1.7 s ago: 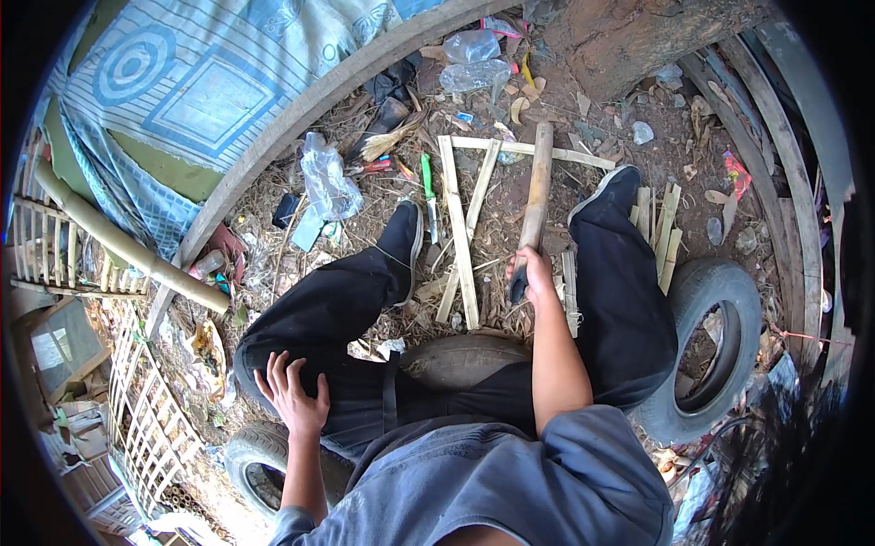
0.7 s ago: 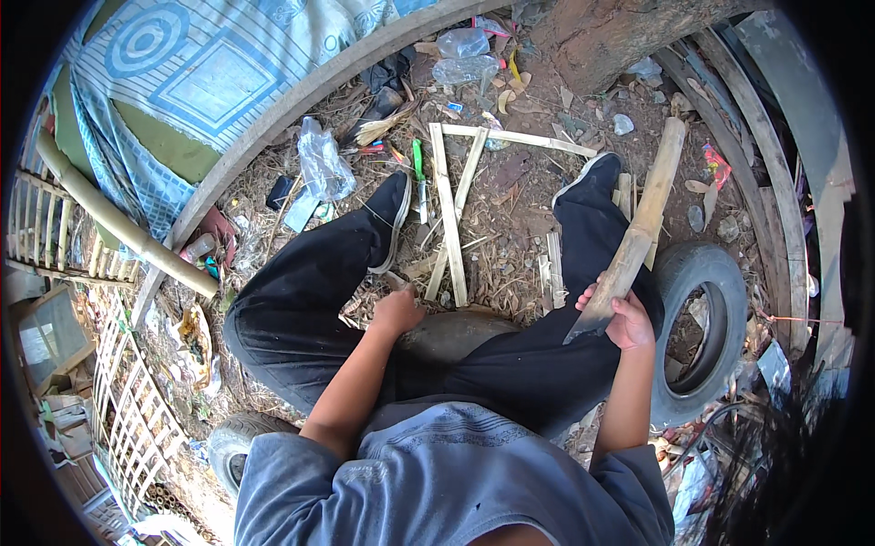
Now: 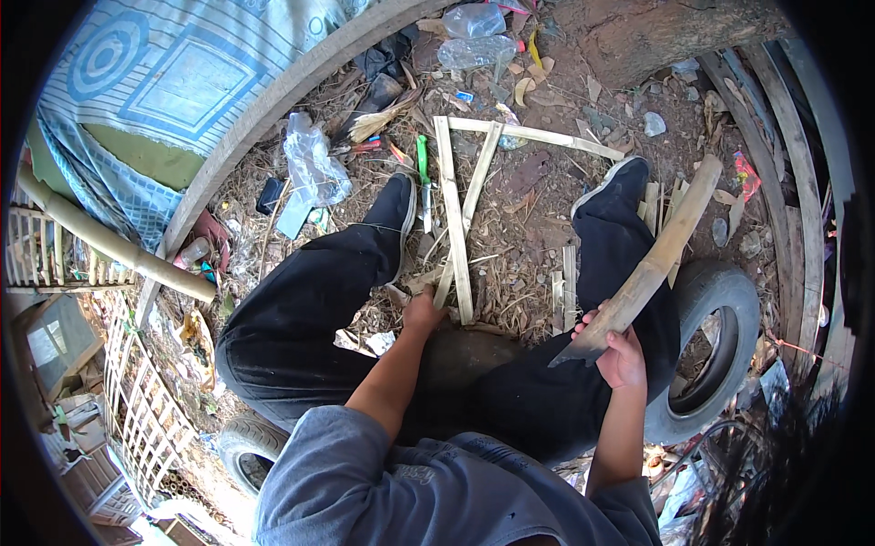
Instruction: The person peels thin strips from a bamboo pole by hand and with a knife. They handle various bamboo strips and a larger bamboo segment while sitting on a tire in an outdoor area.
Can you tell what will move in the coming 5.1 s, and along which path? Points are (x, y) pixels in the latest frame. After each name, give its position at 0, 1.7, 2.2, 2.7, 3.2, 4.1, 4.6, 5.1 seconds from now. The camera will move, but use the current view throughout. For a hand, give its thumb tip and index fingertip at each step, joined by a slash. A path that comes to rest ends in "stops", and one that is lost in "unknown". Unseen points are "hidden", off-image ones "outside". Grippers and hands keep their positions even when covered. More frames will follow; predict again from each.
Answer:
left hand: (446, 313)/(428, 289) (453, 317)/(431, 286) (458, 302)/(457, 280) (467, 295)/(449, 279) (447, 294)/(438, 285) (442, 304)/(440, 282) (435, 307)/(429, 279) (406, 321)/(406, 286)

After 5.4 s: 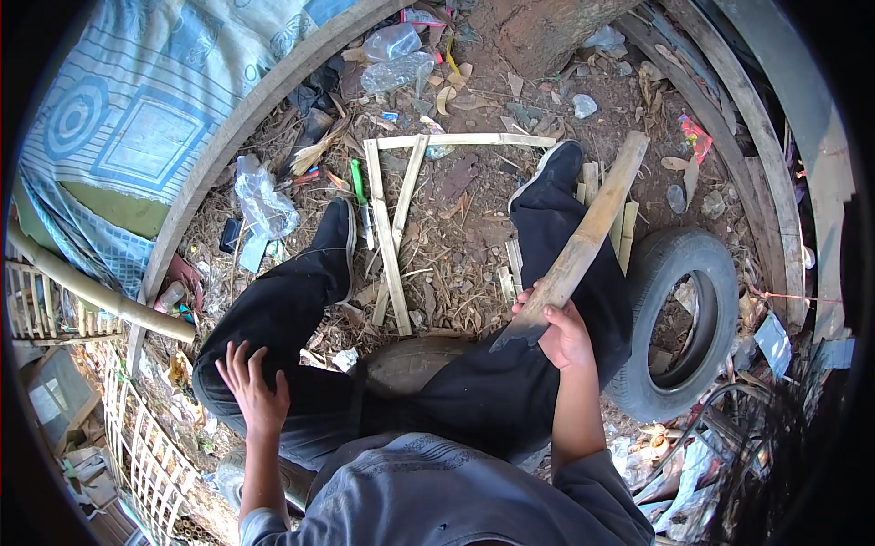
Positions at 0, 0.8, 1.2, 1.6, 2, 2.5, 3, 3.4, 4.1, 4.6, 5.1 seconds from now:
thick bamboo segment with a charred end: (587, 243) (583, 240) (577, 235) (570, 222) (565, 229) (551, 215) (549, 223) (540, 223) (467, 231) stops
pale bamboo strip with a frayed end: (506, 285) (506, 285) (506, 285) (506, 285) (506, 285) (506, 285) (506, 285) (506, 285) (512, 308) (503, 293) (495, 226)
left hand: (275, 375)/(259, 349) (252, 396)/(233, 379) (251, 398)/(235, 384) (250, 398)/(235, 385) (250, 397)/(236, 383) (249, 399)/(235, 385) (250, 398)/(237, 383) (247, 394)/(233, 381) stops
right hand: (544, 309)/(534, 283) (551, 303)/(541, 281) (550, 301)/(541, 281) (541, 301)/(539, 281) (539, 306)/(536, 285) (522, 307)/(522, 281) (529, 307)/(530, 283) (506, 297)/(510, 279) (490, 284)/(510, 277) (491, 281)/(505, 278) (481, 172)/(499, 167)

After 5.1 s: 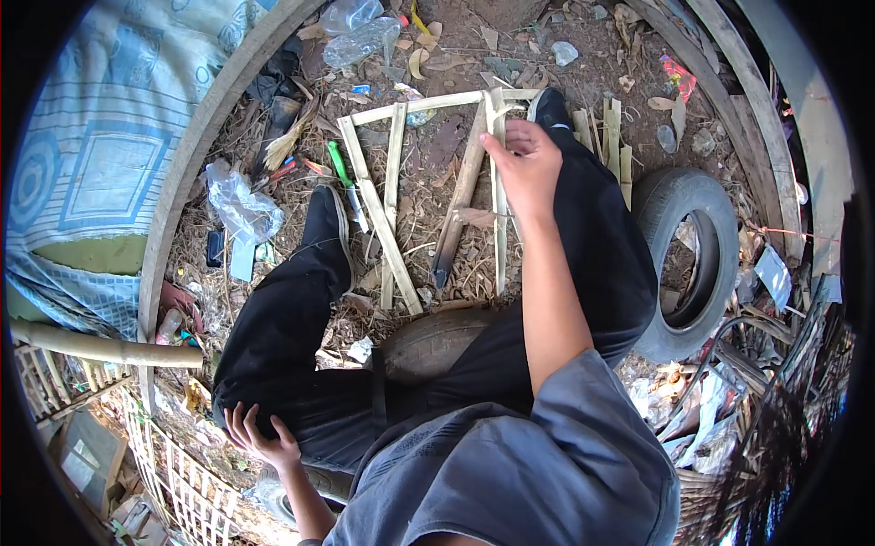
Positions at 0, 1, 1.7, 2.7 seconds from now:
pale bamboo strip with a frayed end: (499, 191) (530, 145) (495, 219) (188, 300)
left hand: (270, 414)/(252, 406) (425, 331)/(394, 261) (384, 357)/(393, 361) (226, 428)/(257, 436)
right hand: (481, 138)/(499, 130) (680, 42)/(680, 43) (699, 153)/(721, 147) (732, 180)/(751, 148)

